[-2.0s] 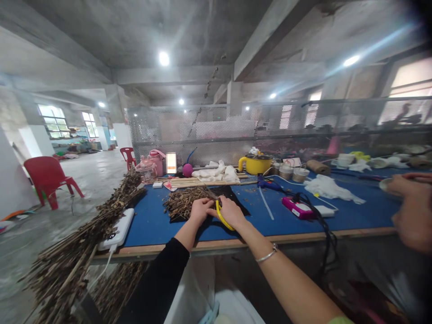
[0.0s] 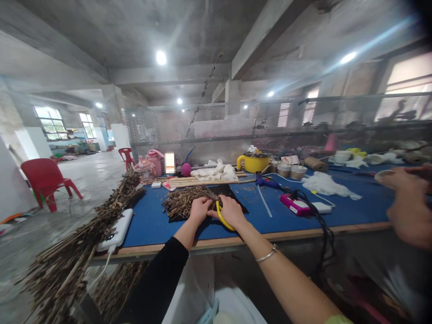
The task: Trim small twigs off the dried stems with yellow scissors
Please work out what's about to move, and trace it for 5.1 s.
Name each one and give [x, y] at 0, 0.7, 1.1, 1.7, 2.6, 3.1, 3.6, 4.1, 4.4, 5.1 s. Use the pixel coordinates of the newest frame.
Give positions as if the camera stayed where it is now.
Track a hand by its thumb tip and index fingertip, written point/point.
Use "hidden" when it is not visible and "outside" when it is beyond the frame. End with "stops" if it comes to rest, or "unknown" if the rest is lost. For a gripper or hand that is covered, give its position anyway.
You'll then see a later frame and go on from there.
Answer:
yellow and red handled scissors: [219, 210] [219, 210] [218, 210] [218, 210] [218, 210] [219, 208] [218, 210] [218, 209] [223, 203] [224, 202]
left hand: [212, 200]/[213, 205] [213, 200]/[215, 204] [212, 200]/[214, 205] [212, 200]/[214, 204] [213, 200]/[212, 200] [213, 199]/[213, 198] [214, 198]/[212, 201] [212, 196]/[211, 199] [210, 190]/[209, 190] [206, 189]/[207, 190]
right hand: [211, 212]/[219, 198] [212, 211]/[220, 202] [210, 213]/[220, 199] [210, 211]/[220, 204] [211, 211]/[220, 198] [211, 210]/[219, 197] [210, 211]/[219, 204] [212, 209]/[221, 202] [216, 203]/[224, 195] [218, 202]/[225, 195]

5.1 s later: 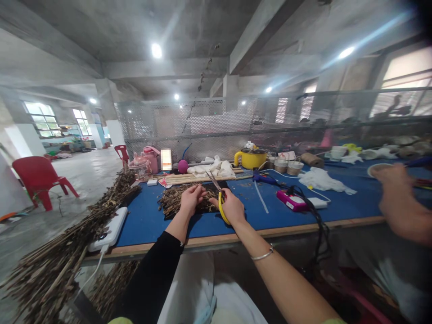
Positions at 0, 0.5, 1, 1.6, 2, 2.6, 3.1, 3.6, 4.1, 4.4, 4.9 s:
yellow and red handled scissors: [220, 199] [218, 198] [216, 202] [217, 192] [223, 188] [226, 191] [214, 202] stops
left hand: [202, 186]/[203, 187] [205, 189]/[205, 188] [211, 196]/[211, 194] [210, 196]/[212, 195] [208, 195]/[208, 193] [210, 191]/[208, 194] [212, 194]/[211, 192] [208, 193]/[209, 195] [208, 194]/[209, 193] [206, 192]/[210, 192] [211, 193]/[211, 196]
right hand: [214, 199]/[221, 191] [213, 200]/[220, 192] [212, 202]/[215, 192] [208, 193]/[212, 184] [214, 190]/[217, 181] [217, 190]/[222, 190] [205, 208]/[214, 193] stops

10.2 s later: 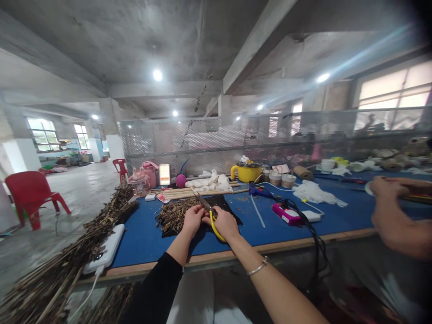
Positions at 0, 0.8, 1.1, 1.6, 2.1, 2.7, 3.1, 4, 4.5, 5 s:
small pile of dried twigs: [177, 215] [177, 215] [177, 215] [177, 215] [177, 215] [177, 215] [177, 215] [177, 215] [177, 215] [187, 213]
left hand: [207, 208]/[207, 206] [205, 206]/[205, 208] [204, 205]/[204, 208] [203, 205]/[204, 208] [205, 206]/[205, 208] [206, 207]/[207, 209] [203, 206]/[204, 209] [203, 209]/[204, 206] [176, 207]/[177, 206] [171, 225]/[172, 223]
right hand: [205, 219]/[212, 212] [205, 221]/[212, 209] [205, 219]/[211, 213] [205, 221]/[213, 208] [204, 220]/[211, 211] [204, 221]/[211, 212] [204, 221]/[213, 210] [205, 220]/[213, 211] [211, 212]/[219, 206] [211, 212]/[219, 205]

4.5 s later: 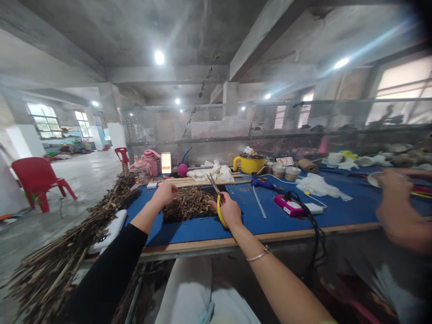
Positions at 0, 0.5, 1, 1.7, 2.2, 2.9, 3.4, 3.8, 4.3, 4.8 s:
yellow and red handled scissors: [219, 201] [218, 201] [218, 202] [211, 208] [198, 205] [201, 204] [199, 207] [199, 206] [216, 202] [229, 202]
left hand: [177, 195]/[178, 194] [172, 213]/[173, 210] [171, 213]/[172, 214] [170, 199]/[171, 201] [164, 192]/[165, 194] [174, 204]/[175, 205] [157, 207]/[159, 209] unknown
right hand: [212, 201]/[220, 195] [212, 201]/[220, 195] [212, 202]/[219, 195] [205, 208]/[213, 200] [203, 206]/[203, 204] [205, 205]/[204, 202] [204, 207]/[203, 206] [204, 207]/[202, 206] [211, 203]/[216, 201] [230, 188]/[221, 202]

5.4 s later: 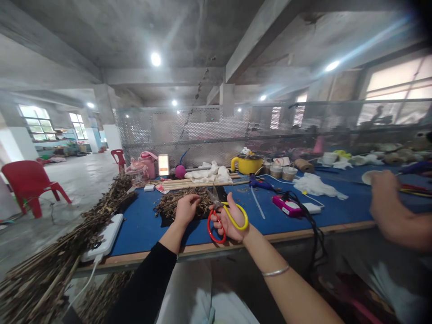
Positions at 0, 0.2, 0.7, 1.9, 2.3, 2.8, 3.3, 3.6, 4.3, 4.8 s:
right hand: [230, 195]/[212, 209] [228, 197]/[212, 208] [225, 199]/[215, 209] [226, 199]/[215, 210] [231, 198]/[214, 211] [225, 199]/[215, 209] [224, 194]/[218, 208] [215, 198]/[218, 213] [216, 198]/[219, 214] [215, 198]/[221, 212]

